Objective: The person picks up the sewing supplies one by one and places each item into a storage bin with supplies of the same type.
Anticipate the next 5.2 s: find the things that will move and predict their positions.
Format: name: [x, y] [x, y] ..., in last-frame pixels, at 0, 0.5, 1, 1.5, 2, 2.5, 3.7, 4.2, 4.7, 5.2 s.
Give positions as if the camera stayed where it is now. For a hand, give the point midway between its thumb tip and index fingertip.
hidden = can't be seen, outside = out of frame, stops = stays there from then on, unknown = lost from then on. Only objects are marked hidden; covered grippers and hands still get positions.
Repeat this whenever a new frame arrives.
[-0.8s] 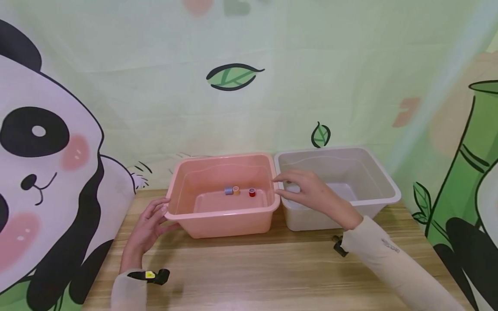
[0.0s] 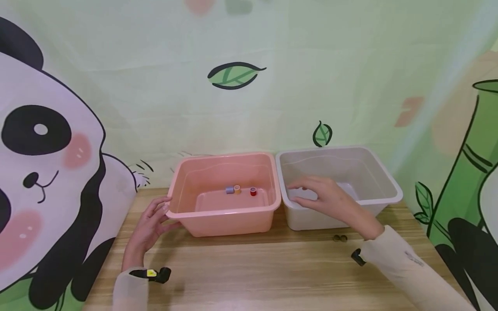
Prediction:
right hand: [285, 192] [292, 194] [305, 199] [314, 204] [318, 208] [322, 212] [337, 219] [339, 225] [341, 228] [339, 231]

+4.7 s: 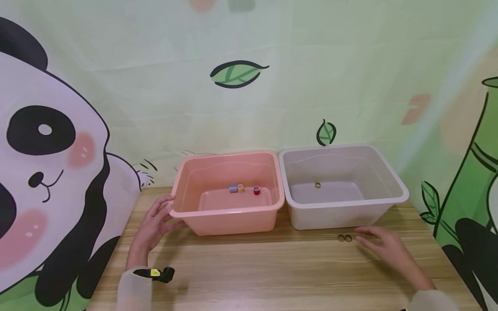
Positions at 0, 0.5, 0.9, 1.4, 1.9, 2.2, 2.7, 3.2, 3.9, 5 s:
brass thimble ring: [348, 238] [348, 238] [348, 238] [348, 238] [348, 238] [348, 239] [350, 238] [351, 237] [351, 234] [349, 228]

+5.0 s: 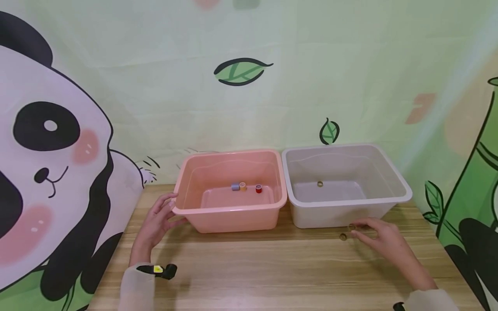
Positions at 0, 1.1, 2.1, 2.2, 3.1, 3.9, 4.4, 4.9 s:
brass thimble ring: [352, 227] [353, 223] [353, 217] [353, 217] [352, 214] [354, 212] [355, 209] [357, 206]
right hand: [342, 223] [344, 219] [344, 213] [344, 213] [344, 211] [345, 208] [345, 206] [345, 203]

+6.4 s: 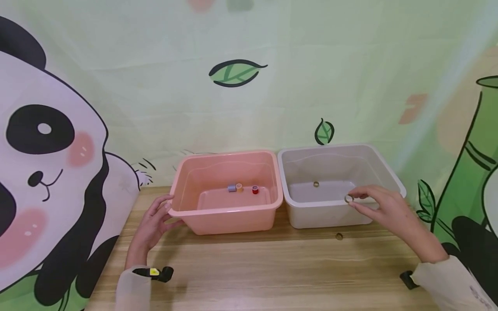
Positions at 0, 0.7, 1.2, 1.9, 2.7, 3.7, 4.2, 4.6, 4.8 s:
brass thimble ring: [349, 199] [348, 195] [348, 192] [344, 186] [341, 178] [347, 174] [345, 172] [341, 168] [342, 162]
right hand: [339, 197] [339, 194] [340, 191] [336, 186] [334, 178] [337, 175] [335, 173] [333, 169] [333, 164]

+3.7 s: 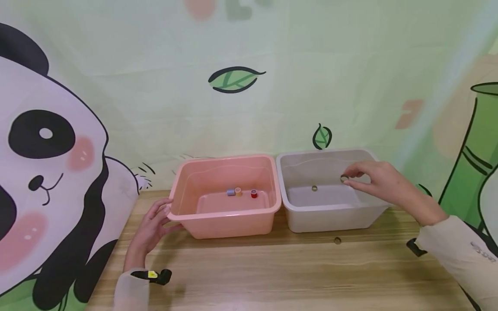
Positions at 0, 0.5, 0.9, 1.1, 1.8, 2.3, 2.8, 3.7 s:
brass thimble ring: [344, 178] [342, 176] [339, 172] [339, 166] [332, 160] [333, 159] [334, 157] [335, 152]
right hand: [334, 178] [333, 176] [330, 173] [330, 168] [322, 162] [323, 161] [325, 159] [326, 155]

